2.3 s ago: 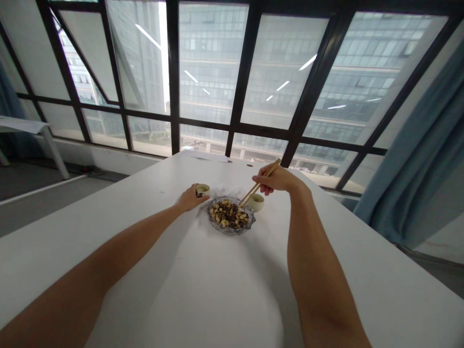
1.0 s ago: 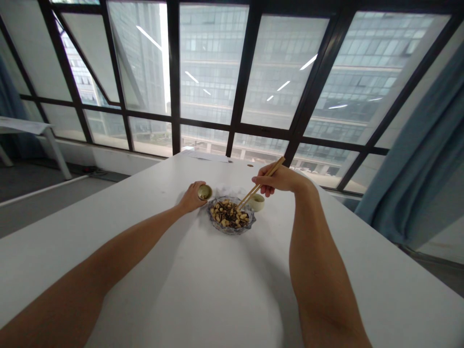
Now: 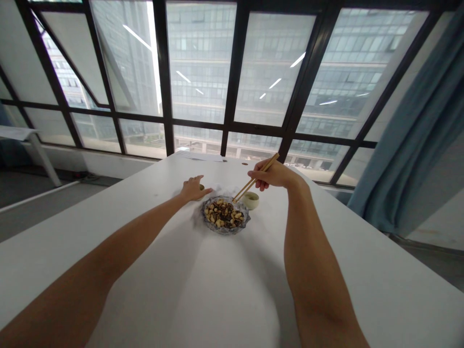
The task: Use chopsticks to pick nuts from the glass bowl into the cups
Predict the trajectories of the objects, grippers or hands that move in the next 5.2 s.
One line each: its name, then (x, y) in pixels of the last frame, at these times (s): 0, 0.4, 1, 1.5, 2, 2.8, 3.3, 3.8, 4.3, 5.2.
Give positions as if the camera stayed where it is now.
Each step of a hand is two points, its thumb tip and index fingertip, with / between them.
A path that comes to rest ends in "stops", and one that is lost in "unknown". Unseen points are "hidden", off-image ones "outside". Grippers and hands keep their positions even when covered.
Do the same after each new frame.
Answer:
wooden chopsticks: (255, 178) (256, 176) (260, 175) (264, 172) (265, 172) (266, 173) (251, 182) (249, 181) (254, 177) (254, 177)
left hand: (210, 190)/(204, 178) (220, 193)/(220, 177) (222, 190)/(219, 177) (233, 193)/(237, 177) (232, 194)/(239, 177) (236, 196)/(236, 182) (205, 188)/(202, 179) (204, 195)/(194, 183) (204, 195)/(195, 183) (202, 199)/(198, 183)
right hand: (244, 176)/(256, 180) (245, 174)/(257, 178) (250, 172)/(260, 176) (255, 170)/(263, 174) (257, 169)/(264, 174) (255, 166)/(262, 177) (241, 179)/(250, 186) (239, 178)/(248, 184) (245, 170)/(252, 178) (243, 171)/(252, 179)

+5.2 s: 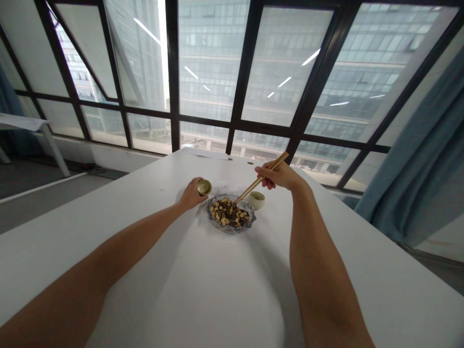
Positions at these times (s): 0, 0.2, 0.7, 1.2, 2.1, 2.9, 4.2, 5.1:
wooden chopsticks: (262, 177) (263, 176) (267, 177) (266, 178) (265, 168) (251, 180) (246, 186) (259, 178)
left hand: (206, 196)/(203, 180) (205, 195)/(205, 179) (207, 197)/(202, 181) (210, 187)/(200, 174) (222, 190)/(228, 173) (223, 190)/(220, 178) (208, 192)/(200, 179) (208, 192)/(200, 180)
right hand: (251, 170)/(259, 178) (252, 168)/(261, 178) (257, 166)/(266, 176) (255, 169)/(263, 178) (257, 158)/(261, 168) (240, 178)/(250, 183) (232, 184)/(244, 189) (248, 173)/(256, 181)

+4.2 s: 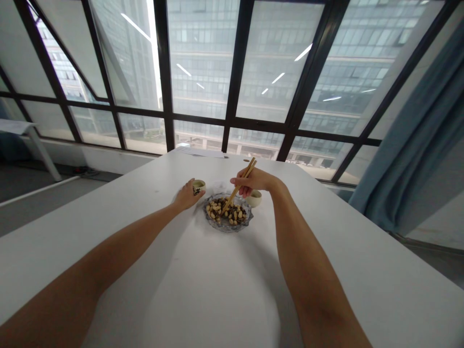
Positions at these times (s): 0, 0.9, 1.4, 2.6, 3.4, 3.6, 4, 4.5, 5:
wooden chopsticks: (240, 185) (253, 176) (247, 179) (255, 172) (255, 171) (256, 171) (257, 169) (260, 162) (247, 169)
left hand: (203, 192)/(195, 179) (203, 192)/(195, 180) (204, 192)/(195, 180) (203, 192)/(194, 180) (200, 197)/(199, 181) (203, 196)/(198, 181) (209, 190)/(202, 176) (219, 190)/(225, 173) (224, 190)/(223, 173)
right hand: (225, 183)/(238, 188) (242, 171)/(250, 179) (233, 178)/(246, 184) (244, 162)/(251, 173) (244, 160)/(251, 172) (244, 160)/(251, 171) (246, 158)/(253, 170) (250, 152)/(255, 164) (238, 162)/(245, 172)

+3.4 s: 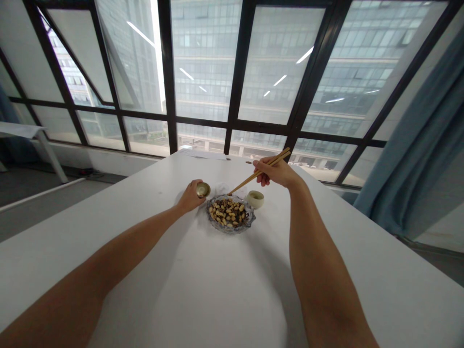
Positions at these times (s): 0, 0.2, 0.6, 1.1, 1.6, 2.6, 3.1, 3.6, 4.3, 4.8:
wooden chopsticks: (260, 172) (260, 172) (262, 170) (264, 163) (251, 170) (255, 181) (253, 186) (251, 186) (254, 185) (258, 175)
left hand: (204, 198)/(203, 182) (207, 197)/(202, 182) (213, 191)/(205, 177) (223, 191)/(228, 174) (228, 192)/(227, 175) (208, 194)/(201, 181) stops
right hand: (249, 161)/(255, 173) (249, 161)/(256, 173) (250, 159)/(257, 171) (255, 153)/(259, 165) (243, 164)/(249, 173) (241, 176)/(253, 184) (241, 189)/(253, 191) (237, 190)/(251, 191) (241, 185)/(253, 189) (244, 173)/(255, 179)

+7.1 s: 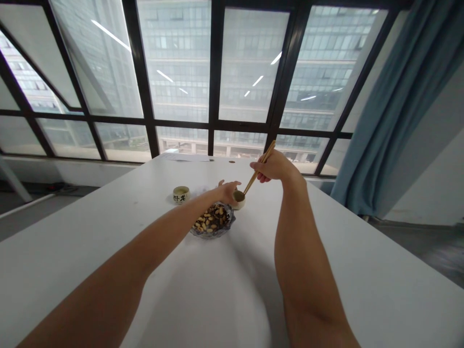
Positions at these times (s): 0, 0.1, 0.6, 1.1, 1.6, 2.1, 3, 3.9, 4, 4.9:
wooden chopsticks: (260, 167) (260, 168) (255, 176) (255, 175) (242, 177) (225, 184) (228, 188) (224, 189) (225, 188) (221, 190)
left hand: (238, 205)/(242, 185) (239, 209)/(244, 185) (240, 208)/(245, 186) (239, 204)/(240, 188) (189, 186)/(183, 175) (187, 197)/(178, 188) (187, 197)/(181, 190) stops
right hand: (248, 167)/(256, 172) (247, 168)/(255, 171) (245, 177)/(254, 180) (246, 176)/(254, 180) (230, 176)/(240, 181) (211, 187)/(223, 190) (216, 183)/(226, 191) (214, 183)/(222, 192) (215, 183)/(223, 192) (204, 182)/(219, 193)

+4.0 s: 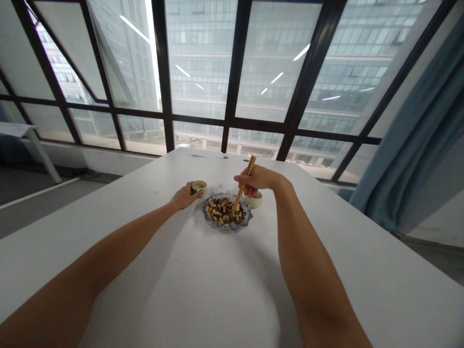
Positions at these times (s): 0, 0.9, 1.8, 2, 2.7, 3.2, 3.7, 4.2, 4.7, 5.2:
wooden chopsticks: (244, 186) (239, 187) (241, 189) (242, 190) (244, 189) (246, 183) (254, 166) (255, 166) (270, 166) (280, 168)
left hand: (204, 191)/(197, 184) (204, 191)/(197, 184) (204, 191)/(197, 184) (204, 191)/(197, 184) (203, 191)/(197, 184) (203, 192)/(195, 182) (202, 198)/(199, 181) (204, 197)/(198, 180) (204, 196)/(197, 186) (249, 198)/(248, 179)
right hand: (233, 180)/(241, 189) (224, 179)/(237, 190) (226, 183)/(241, 192) (226, 185)/(240, 192) (231, 183)/(243, 192) (234, 177)/(243, 187) (245, 153)/(249, 168) (246, 152)/(250, 167) (263, 157)/(264, 168) (273, 159)/(274, 168)

